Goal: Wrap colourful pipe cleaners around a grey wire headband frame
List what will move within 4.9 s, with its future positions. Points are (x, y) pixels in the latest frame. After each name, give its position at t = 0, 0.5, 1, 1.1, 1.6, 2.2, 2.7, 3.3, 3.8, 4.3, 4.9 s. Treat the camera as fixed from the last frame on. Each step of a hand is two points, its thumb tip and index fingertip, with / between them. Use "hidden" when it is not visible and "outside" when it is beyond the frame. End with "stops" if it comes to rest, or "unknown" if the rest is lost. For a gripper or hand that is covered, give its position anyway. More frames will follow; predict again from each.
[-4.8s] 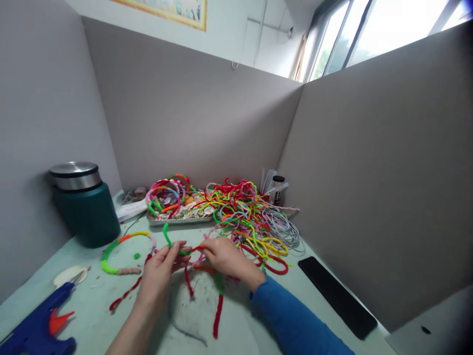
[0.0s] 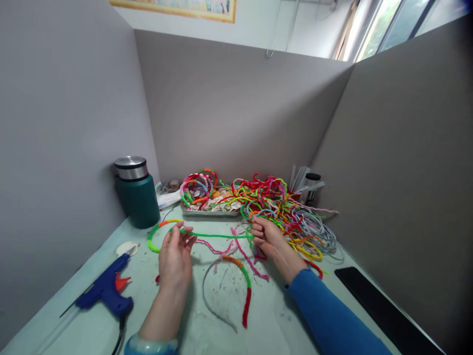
green pipe cleaner: (214, 236) (222, 253) (214, 262) (211, 274) (207, 277) (218, 239) (211, 235) (204, 309) (204, 312) (202, 313) (197, 306)
partly wrapped grey wire headband: (227, 258) (227, 258) (227, 258) (227, 258) (227, 258) (227, 258) (227, 258) (227, 258) (227, 258) (227, 258) (230, 248)
left hand: (178, 226)/(182, 224) (192, 230)/(197, 230) (223, 241)/(222, 243) (226, 243)/(224, 241) (226, 243)/(221, 248) (206, 233)/(209, 225) (179, 228)/(184, 224) (219, 244)/(222, 255) (225, 255)/(227, 270) (226, 245)/(227, 256) (214, 237)/(211, 243)
right hand: (253, 219)/(260, 224) (253, 214)/(256, 220) (235, 240)/(230, 236) (232, 241)/(228, 236) (224, 247)/(225, 250) unknown

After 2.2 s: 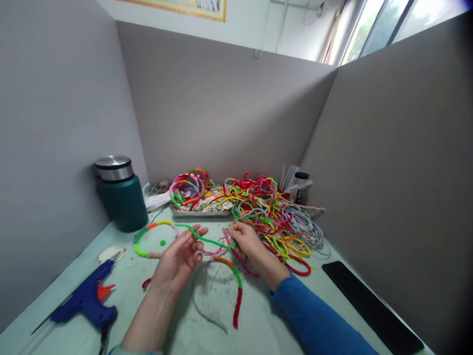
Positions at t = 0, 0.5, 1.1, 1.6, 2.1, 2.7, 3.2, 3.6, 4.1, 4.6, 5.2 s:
green pipe cleaner: (207, 241) (200, 237) (192, 314) (191, 318) (189, 319) (184, 311) (181, 312) (195, 317) (194, 313) (193, 316) (187, 303)
partly wrapped grey wire headband: (218, 259) (218, 259) (218, 259) (218, 259) (218, 259) (220, 250) (217, 238) (214, 239) (211, 240) (215, 241) (218, 243)
left hand: (194, 235)/(198, 227) (167, 231)/(171, 227) (207, 246)/(210, 257) (214, 257)/(215, 273) (215, 247)/(216, 258) (203, 239)/(200, 245) (208, 240)/(209, 241) (213, 243)/(213, 246) (213, 242)/(212, 244) (215, 245)/(217, 244) (215, 247)/(211, 252)

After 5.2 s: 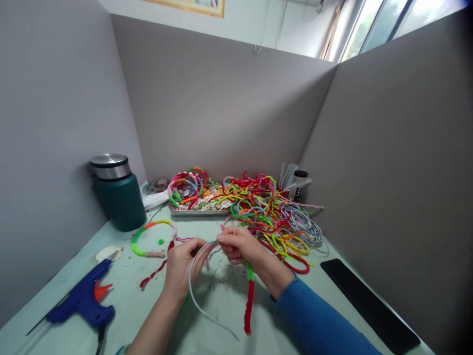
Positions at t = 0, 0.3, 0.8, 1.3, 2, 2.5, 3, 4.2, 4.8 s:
green pipe cleaner: (186, 302) (202, 222) (180, 232) (202, 224) (211, 218) (212, 218) (217, 215) (233, 216) (235, 217)
partly wrapped grey wire headband: (217, 242) (218, 243) (212, 239) (214, 254) (214, 248) stops
right hand: (217, 239)/(229, 242) (217, 240)/(227, 244) (214, 237)/(221, 246) (213, 252)/(222, 258) (214, 246)/(221, 250) (215, 241)/(220, 250) (214, 244)/(221, 252) (217, 239)/(222, 246) (216, 239)/(220, 247)

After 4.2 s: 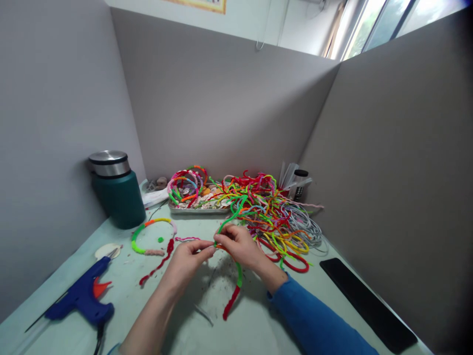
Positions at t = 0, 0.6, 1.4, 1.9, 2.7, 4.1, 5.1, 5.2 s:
green pipe cleaner: (234, 215) (235, 215) (241, 227) (228, 285) (207, 333) (215, 320) (223, 297) (223, 299)
partly wrapped grey wire headband: (217, 247) (217, 247) (209, 246) (207, 245) (210, 244) (213, 244) stops
left hand: (218, 247)/(217, 252) (217, 246)/(217, 252) (210, 246)/(212, 248) (210, 244)/(208, 248) (212, 240)/(206, 250) (214, 246)/(212, 247) (213, 242)/(212, 251) (212, 241)/(212, 253)
right hand: (217, 237)/(221, 244) (216, 238)/(220, 246) (211, 252)/(209, 253) (212, 254)/(204, 253) (215, 247)/(213, 245) (217, 246)/(217, 249) (219, 231)/(212, 242) (217, 234)/(209, 246)

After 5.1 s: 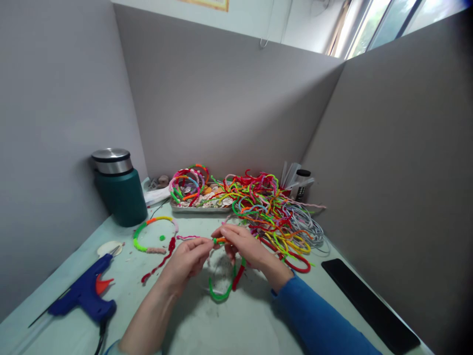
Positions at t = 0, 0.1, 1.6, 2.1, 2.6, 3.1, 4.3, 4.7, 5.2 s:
green pipe cleaner: (225, 296) (224, 297) (234, 211) (231, 200) (188, 237) (196, 336) (215, 318) (211, 238) (203, 215)
partly wrapped grey wire headband: (217, 241) (217, 242) (224, 251) (224, 249) (211, 247) (211, 243) (215, 240) stops
left hand: (215, 241)/(213, 250) (214, 239)/(214, 251) (221, 250)/(219, 264) (222, 250)/(219, 264) (214, 243)/(206, 256) (210, 238)/(206, 250) (214, 244)/(217, 250) (214, 239)/(211, 232) (213, 237)/(208, 226)
right hand: (220, 230)/(214, 241) (219, 233)/(211, 245) (220, 235)/(226, 243) (219, 237)/(222, 247) (219, 249)/(211, 249) (219, 249)/(208, 252) (219, 240)/(215, 242) (218, 237)/(214, 238) (215, 238)/(214, 240)

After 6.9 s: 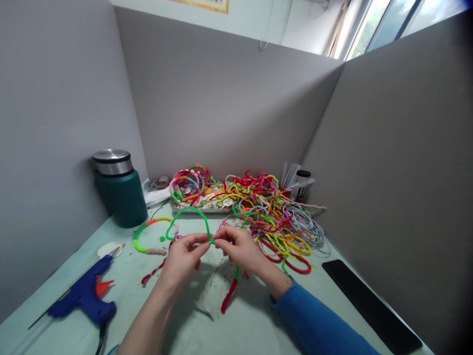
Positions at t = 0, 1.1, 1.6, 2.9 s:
green pipe cleaner: (190, 209) (197, 199) (197, 198) (186, 311)
right hand: (217, 242)/(214, 243) (218, 241)/(215, 244) (218, 240)/(212, 238) (224, 246)/(208, 251)

